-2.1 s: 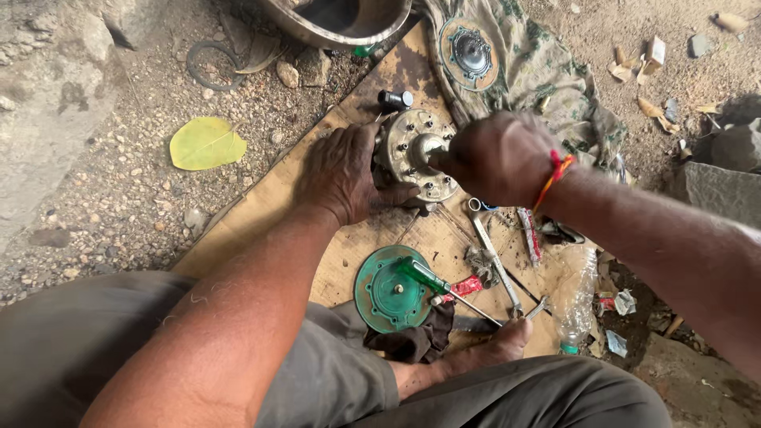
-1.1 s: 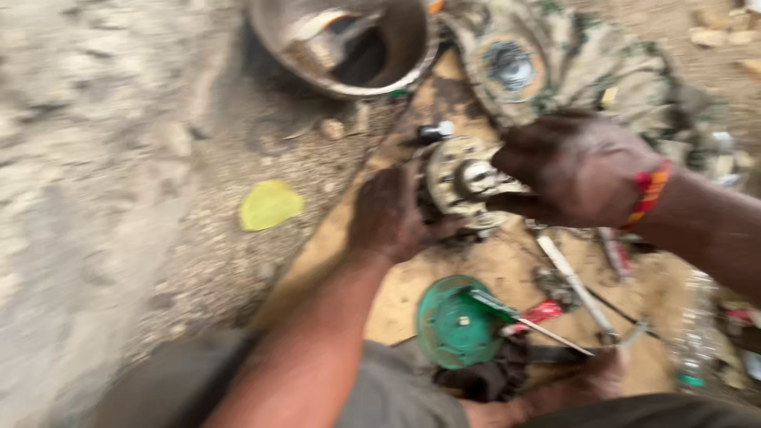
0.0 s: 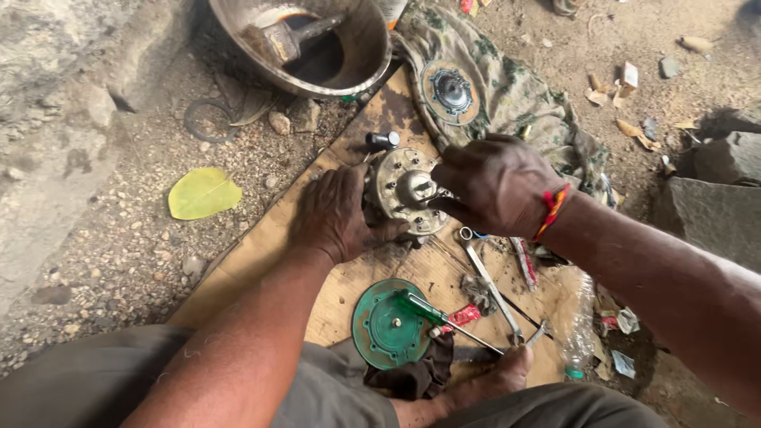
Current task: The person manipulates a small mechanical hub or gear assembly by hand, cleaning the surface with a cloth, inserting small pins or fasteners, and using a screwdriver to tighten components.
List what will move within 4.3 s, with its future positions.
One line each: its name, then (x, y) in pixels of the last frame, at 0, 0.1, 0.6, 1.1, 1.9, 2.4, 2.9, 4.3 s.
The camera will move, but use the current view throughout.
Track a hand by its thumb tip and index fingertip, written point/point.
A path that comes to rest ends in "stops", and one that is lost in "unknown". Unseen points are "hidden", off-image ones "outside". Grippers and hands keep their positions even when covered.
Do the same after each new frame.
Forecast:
round metal hub housing: (409, 191) (410, 192) (408, 188) (407, 189) (409, 187) (407, 189) (407, 161) (418, 179)
thin metal Allen key: (433, 197) (425, 198) hidden hidden (441, 181) (430, 195) hidden (413, 201)
left hand: (409, 238)/(362, 170) (410, 238)/(363, 169) (409, 235)/(362, 164) (411, 233)/(359, 164) (409, 232)/(362, 174) (409, 231)/(360, 165) (417, 184)/(364, 104) (431, 179)/(429, 177)
right hand: (429, 203)/(452, 189) (435, 197)/(450, 203) (424, 196)/(463, 203) (423, 195)/(455, 206) (423, 188)/(450, 180) (441, 197)/(441, 214) (413, 213)/(446, 165) (416, 211)/(419, 199)

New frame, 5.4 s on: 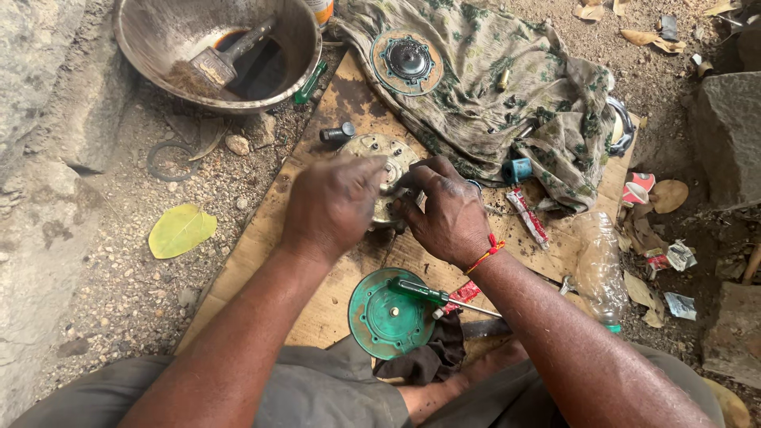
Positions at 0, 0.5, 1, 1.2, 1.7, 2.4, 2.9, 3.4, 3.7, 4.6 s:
left hand: (382, 171)/(382, 162) (386, 183)/(399, 177) (388, 180)/(394, 179) (371, 176)/(374, 177) (388, 192)/(384, 189) (398, 183)/(379, 191) (398, 184)/(375, 184) (376, 180)/(388, 193) (380, 176)/(383, 194) (377, 186)/(351, 214)
right hand: (400, 204)/(402, 188) (397, 206)/(401, 185) (397, 205)/(401, 186) (396, 207)/(402, 184) (395, 215)/(402, 195) (392, 212)/(401, 187) (391, 209)/(401, 183) stops

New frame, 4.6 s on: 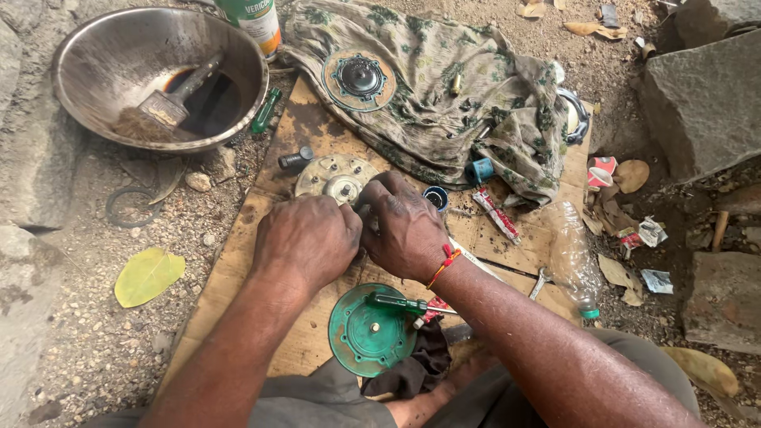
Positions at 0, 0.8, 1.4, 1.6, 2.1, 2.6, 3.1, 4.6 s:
thin metal Allen key: hidden (336, 213) (304, 181) (306, 178) (321, 179) (306, 170) (289, 161) hidden
left hand: (345, 205)/(326, 235) (335, 219)/(331, 222) (312, 192)/(308, 188) (316, 193)/(311, 183) (321, 198)/(313, 202) (322, 185)/(331, 199) (298, 165)/(311, 172) (325, 188)/(336, 178)
right hand: (359, 227)/(360, 206) (351, 214)/(350, 190) (363, 213)/(368, 194) (362, 217)/(365, 199) (363, 220)/(365, 201) (362, 221)/(364, 204) (363, 225)/(366, 200) (354, 228)/(366, 178)

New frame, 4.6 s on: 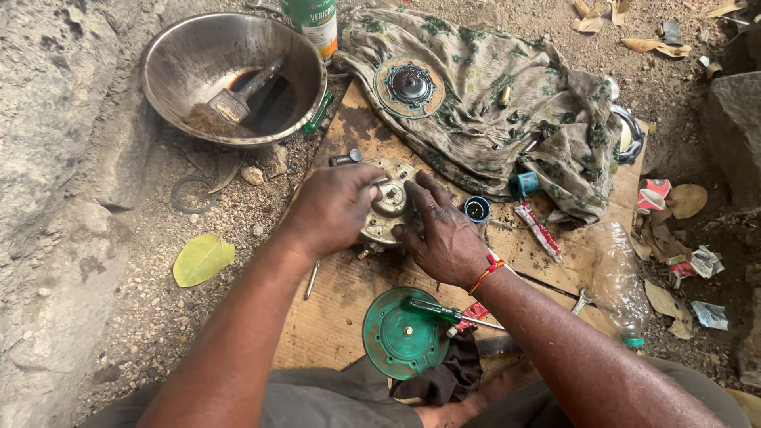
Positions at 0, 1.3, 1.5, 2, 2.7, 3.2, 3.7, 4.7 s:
round metal hub housing: (388, 201) (391, 199) (389, 199) (386, 199) (386, 203) (405, 216) (399, 217) (394, 205)
thin metal Allen key: hidden hidden hidden (363, 183) hidden hidden hidden (432, 181)
left hand: (375, 189)/(386, 181) (381, 204)/(377, 197) (376, 189)/(378, 209) (369, 185)/(370, 166) (347, 198)/(346, 186) (383, 217)/(375, 201) (382, 217)/(372, 195) (370, 216)/(360, 192)
right hand: (397, 230)/(412, 182) (397, 231)/(411, 181) (398, 232)/(412, 181) (398, 230)/(412, 181) (412, 211)/(409, 175) (406, 187)/(408, 180) (395, 198)/(416, 193) (441, 167)/(452, 168)

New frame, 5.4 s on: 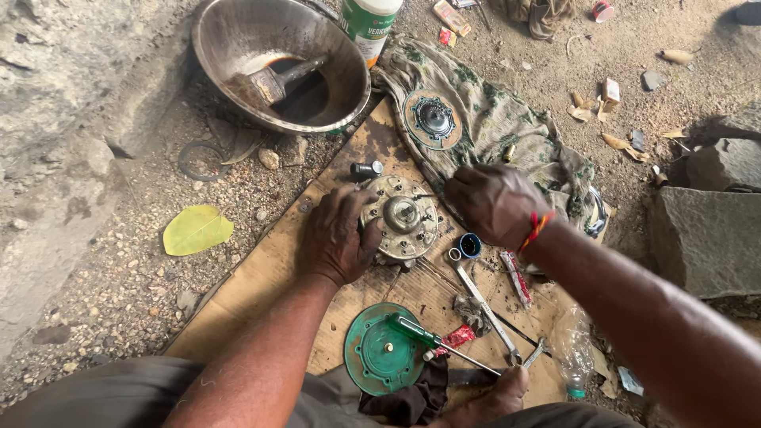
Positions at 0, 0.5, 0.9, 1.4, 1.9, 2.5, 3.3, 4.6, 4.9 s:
thin metal Allen key: (427, 196) (426, 193) (423, 195) (437, 182) (425, 195) (425, 194) (426, 192) stops
right hand: (454, 194)/(457, 198) (456, 180)/(453, 183) (438, 207)/(450, 186) (436, 184)/(463, 172) (439, 208)/(458, 191) (440, 185)/(468, 205) (439, 187)/(470, 179) (439, 204)/(465, 186) (441, 157)/(449, 179)

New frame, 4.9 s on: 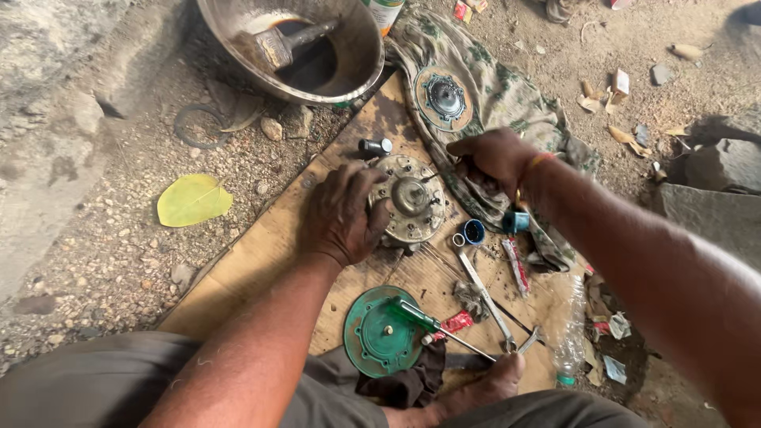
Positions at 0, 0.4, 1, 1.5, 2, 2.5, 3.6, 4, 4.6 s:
thin metal Allen key: (433, 176) (430, 181) (432, 179) (430, 180) (431, 179) (434, 179) (452, 203) (448, 201) (437, 202)
right hand: (451, 145)/(457, 168) (441, 166)/(464, 194) (453, 156)/(440, 156) (434, 160)/(457, 200) (495, 165)/(496, 145) (448, 159)/(453, 165) (472, 202)/(478, 208) (464, 200)/(469, 202) (455, 195)/(462, 202)

